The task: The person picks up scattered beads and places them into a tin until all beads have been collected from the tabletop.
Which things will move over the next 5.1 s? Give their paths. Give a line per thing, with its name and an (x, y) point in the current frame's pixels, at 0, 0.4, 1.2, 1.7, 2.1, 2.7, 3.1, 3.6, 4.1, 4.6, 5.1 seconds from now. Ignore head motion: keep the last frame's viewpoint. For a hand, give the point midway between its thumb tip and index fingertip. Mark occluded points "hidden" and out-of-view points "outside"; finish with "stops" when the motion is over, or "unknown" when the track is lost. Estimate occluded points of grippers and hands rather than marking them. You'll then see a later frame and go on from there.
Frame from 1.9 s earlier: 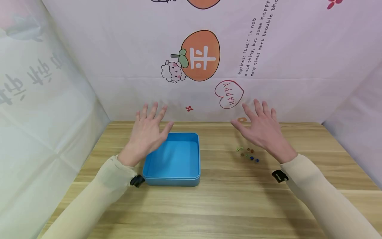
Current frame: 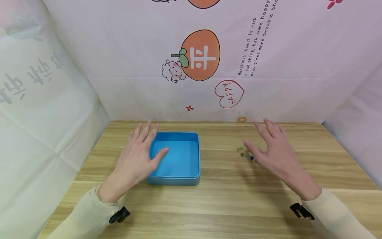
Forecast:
left hand: (167, 137) (160, 144) (151, 160) (152, 166) (154, 165) (156, 164) stops
right hand: (254, 134) (258, 143) (265, 151) (266, 153) (264, 154) (263, 157) (263, 158) (261, 158) (260, 160) stops

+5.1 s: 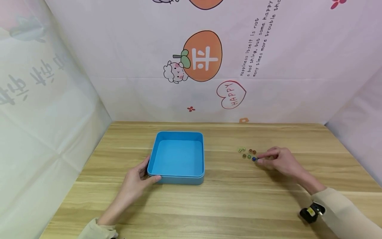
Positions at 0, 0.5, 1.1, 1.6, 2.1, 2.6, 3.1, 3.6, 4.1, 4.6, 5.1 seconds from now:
blue glass bead: (257, 159) (243, 147) (213, 140) (190, 142) (177, 146) (175, 149) (200, 171) stops
right hand: (260, 160) (247, 149) (219, 141) (195, 143) (182, 146) (179, 147) (190, 141) (231, 145) (259, 153) stops

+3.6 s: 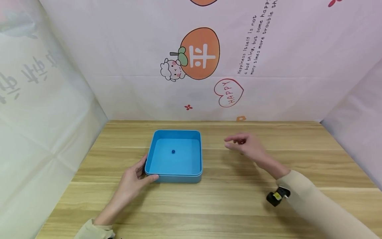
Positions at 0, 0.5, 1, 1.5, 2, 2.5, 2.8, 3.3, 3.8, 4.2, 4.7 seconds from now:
blue glass bead: (251, 157) (251, 157) (251, 157) (251, 157) (251, 157) (251, 156) (251, 156) (250, 157) (249, 150) (244, 143) (230, 132)
right hand: (229, 143) (256, 151) (255, 153) (256, 153) (256, 155) (255, 155) (254, 156) (255, 157) (253, 151) (248, 143) (234, 133)

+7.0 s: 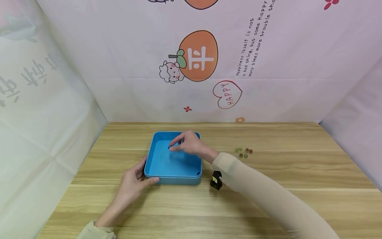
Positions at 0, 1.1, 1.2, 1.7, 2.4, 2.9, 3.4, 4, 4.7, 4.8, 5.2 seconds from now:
blue glass bead: (169, 147) (175, 156) (175, 156) (175, 156) (175, 156) (175, 156) hidden hidden hidden hidden hidden
right hand: (174, 148) (211, 145) (217, 144) (238, 143) (254, 145) (257, 146) (257, 148) (256, 149) stops

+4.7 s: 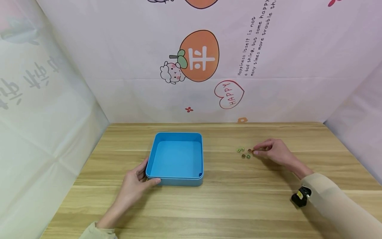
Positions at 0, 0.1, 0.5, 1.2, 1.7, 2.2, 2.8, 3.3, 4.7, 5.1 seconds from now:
amber glass bead: (252, 151) (252, 151) (253, 152) (254, 152) (252, 147) (237, 139) (223, 132) (206, 132) (175, 145) (173, 147)
right hand: (257, 151) (257, 151) (256, 151) (259, 152) (256, 147) (242, 140) (227, 134) (210, 133) (179, 145) (177, 148)

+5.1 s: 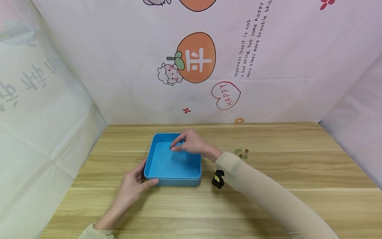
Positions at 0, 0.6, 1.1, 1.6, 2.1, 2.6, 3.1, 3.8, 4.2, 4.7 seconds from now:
amber glass bead: (171, 147) (170, 149) (175, 161) stops
right hand: (175, 148) (174, 149) (178, 145) (203, 143) (225, 148) (242, 149) (251, 153) (250, 157) stops

